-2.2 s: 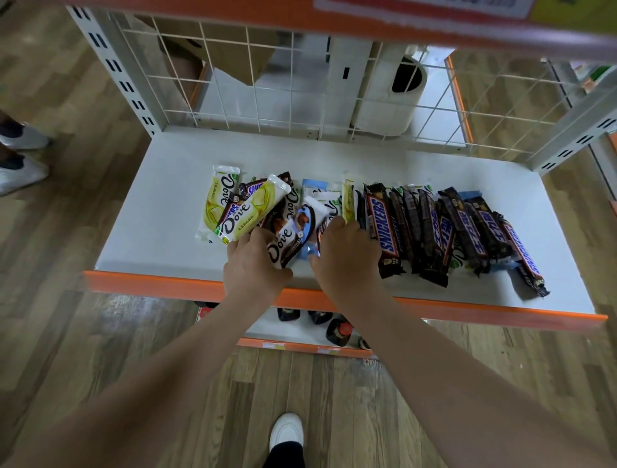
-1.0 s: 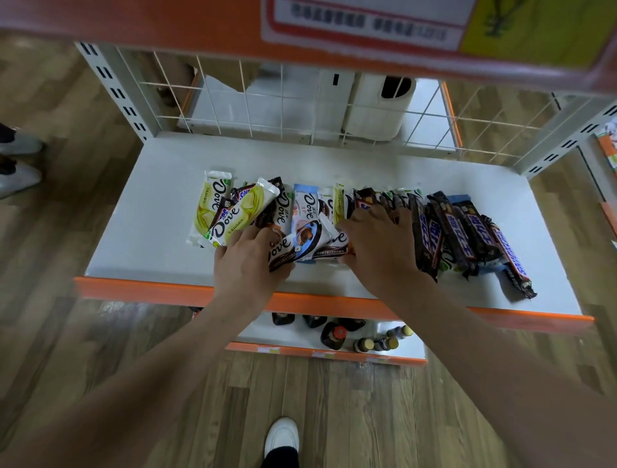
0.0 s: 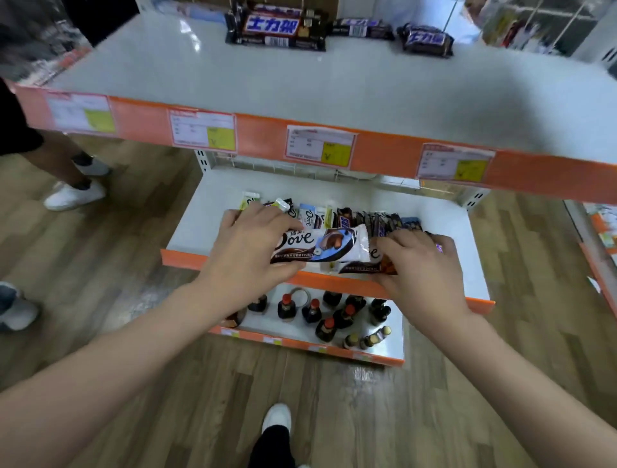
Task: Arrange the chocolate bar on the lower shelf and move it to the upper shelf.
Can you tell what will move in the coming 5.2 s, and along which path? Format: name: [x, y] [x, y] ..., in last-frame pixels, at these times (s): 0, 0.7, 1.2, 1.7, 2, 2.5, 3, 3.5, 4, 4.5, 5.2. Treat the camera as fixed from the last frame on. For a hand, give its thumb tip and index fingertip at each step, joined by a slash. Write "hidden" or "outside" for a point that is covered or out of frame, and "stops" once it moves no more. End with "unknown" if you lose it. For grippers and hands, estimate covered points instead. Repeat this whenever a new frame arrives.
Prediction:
Dove bar, white and brown with blue swirl: [313, 244] [287, 41] outside outside [213, 6] outside outside [187, 5] outside hidden hidden
Dove bar, white and brown with green corner: [366, 259] [375, 134] [334, 86] [321, 72] [305, 69] [255, 53] [254, 45] [237, 39] [203, 25] [184, 22] [204, 17]
left hand: [304, 264]/[302, 227] [272, 73]/[267, 20] [238, 23]/outside [224, 16]/outside [203, 24]/outside [163, 9]/outside [174, 0]/outside [167, 9]/outside [150, 8]/outside [132, 7]/outside outside
right hand: [379, 274]/[375, 245] [407, 148]/[408, 89] [344, 98]/[349, 45] [315, 61]/[321, 23] [299, 54]/[300, 16] [246, 34]/outside [245, 26]/outside [226, 18]/outside [191, 6]/outside [183, 8]/outside outside

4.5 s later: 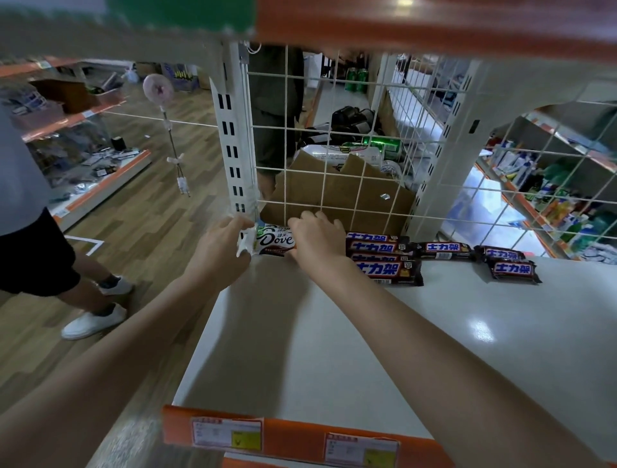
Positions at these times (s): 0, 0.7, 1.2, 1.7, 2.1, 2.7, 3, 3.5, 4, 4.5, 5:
Dove bar, white and brown with green corner: [275, 239] [299, 244] [286, 243] stops
Snickers bar: [454, 455] [454, 455] [454, 455] [454, 455] [454, 455] [454, 455] [454, 455] [454, 455] [454, 455] [448, 439] [439, 433]
Snickers bar: hidden hidden hidden hidden hidden [494, 453] [494, 453] [494, 453] [494, 453] [490, 455] [479, 448]
left hand: [242, 250]/[251, 222] [300, 248]/[295, 223] [383, 300]/[378, 267] [499, 414]/[487, 367] outside outside outside outside/[454, 462] [459, 464]/[432, 428] [453, 456]/[421, 420] [411, 426]/[410, 415]
right hand: [288, 248]/[291, 229] [352, 252]/[355, 230] [474, 305]/[466, 287] [577, 422]/[550, 389] outside outside outside outside [476, 455]/[466, 420] [480, 466]/[464, 417] [466, 446]/[453, 406]

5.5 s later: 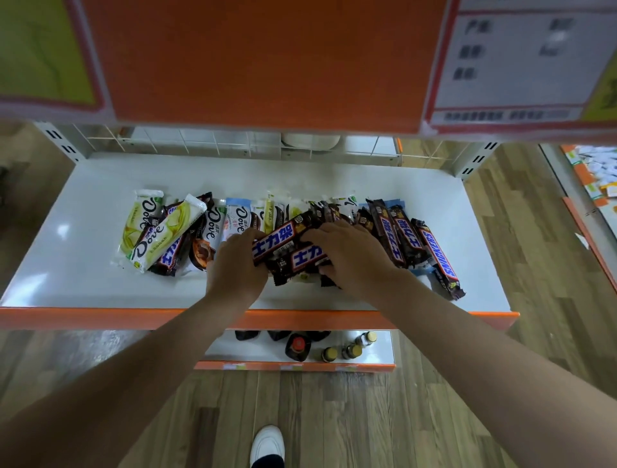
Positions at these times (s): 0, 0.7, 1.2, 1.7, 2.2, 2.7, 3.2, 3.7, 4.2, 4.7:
Snickers bar: [280, 237] [276, 250] [189, 374] hidden hidden hidden outside outside outside outside
Snickers bar: [308, 257] [326, 287] outside hidden hidden hidden hidden hidden hidden hidden
left hand: [265, 259]/[266, 241] [275, 261]/[260, 245] [200, 406]/[174, 303] unknown
right hand: [317, 264]/[300, 231] [353, 277]/[332, 253] [439, 426]/[388, 348] unknown

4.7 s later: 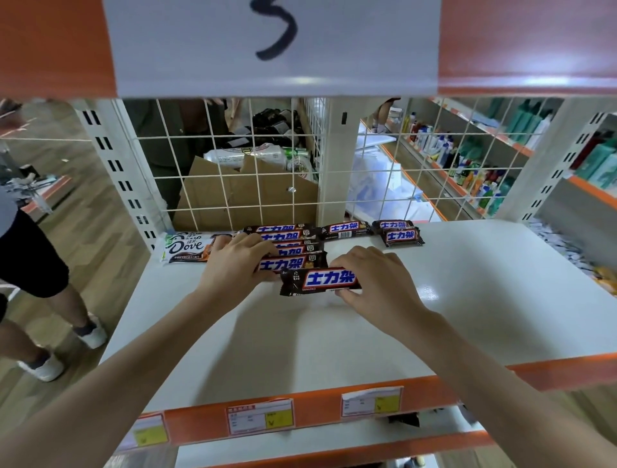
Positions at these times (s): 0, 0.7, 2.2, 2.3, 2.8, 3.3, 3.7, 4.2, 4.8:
Snickers bar: [324, 280] [288, 276] [288, 275] [288, 275] [288, 275] [288, 275] [288, 275] hidden hidden
left hand: [280, 273]/[275, 251] [235, 260]/[243, 251] [306, 318]/[310, 303] [321, 335]/[327, 320] outside/[428, 456] outside outside outside [314, 423]/[317, 411]
right hand: [331, 286]/[327, 263] [297, 280]/[292, 258] [343, 308]/[338, 284] [357, 324]/[351, 298] outside/[441, 434] outside outside outside/[362, 466] [325, 425]/[320, 407]

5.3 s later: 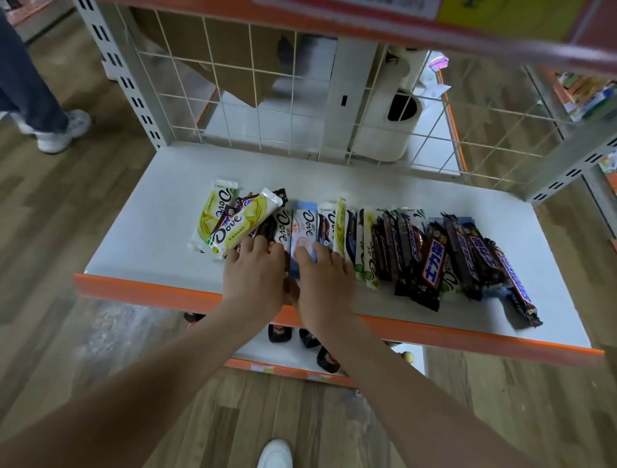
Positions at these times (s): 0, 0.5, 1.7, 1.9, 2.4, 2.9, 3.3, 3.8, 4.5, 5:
Dove bar, white and brown with caramel swirl: [281, 234] [288, 249] [311, 267] [308, 269] [303, 276] [298, 277] [293, 254] [325, 271] [386, 369] hidden
Dove bar, pink with light blue ends: [304, 234] [307, 235] [325, 237] [329, 237] [330, 241] [331, 243] [339, 234] [378, 252] outside hidden
left hand: [285, 277]/[278, 250] [285, 262]/[274, 252] [285, 262]/[316, 230] [291, 261]/[301, 238] [290, 276]/[293, 250] [265, 295]/[274, 265] [276, 272]/[272, 241] [299, 292]/[295, 252] [299, 410]/[307, 312] unknown
right hand: [293, 274]/[296, 242] [312, 263]/[322, 231] [328, 244]/[341, 227] [333, 251]/[344, 228] [344, 253]/[353, 232] [340, 256]/[343, 230] [350, 251]/[349, 218] [398, 286]/[398, 247] [537, 391]/[528, 268] unknown

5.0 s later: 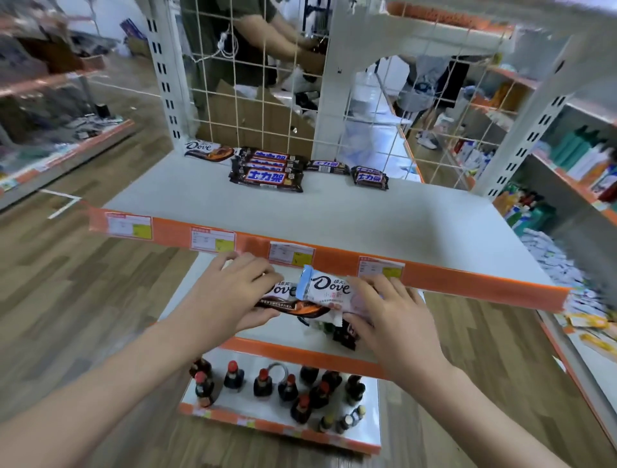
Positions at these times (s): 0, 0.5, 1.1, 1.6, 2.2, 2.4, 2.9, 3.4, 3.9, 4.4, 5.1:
Dove bar, white and brown with caramel swirl: [292, 299] [280, 237] [227, 169] [194, 158] [198, 147] [202, 147] [206, 151] [200, 148] [181, 142] [188, 139] [188, 139]
Dove bar, pink with light blue ends: [335, 290] [328, 224] [278, 164] [247, 152] [243, 146] [245, 145] [248, 146] [232, 146] [205, 145] [188, 148] [187, 149]
left hand: [272, 316]/[273, 284] [254, 255]/[257, 219] [208, 180]/[214, 156] [183, 164]/[188, 146] [189, 153]/[191, 135] [193, 152]/[197, 134] [200, 155]/[201, 138] [194, 155]/[195, 136] [190, 162]/[192, 127] [182, 159]/[183, 125] [182, 161]/[182, 131]
right hand: [353, 326]/[354, 288] [347, 253]/[346, 215] [285, 188]/[290, 161] [251, 168]/[257, 145] [244, 160]/[251, 139] [247, 158]/[254, 138] [250, 158]/[257, 138] [235, 157]/[241, 135] [210, 151]/[215, 134] [208, 155]/[203, 141] [201, 154]/[205, 143]

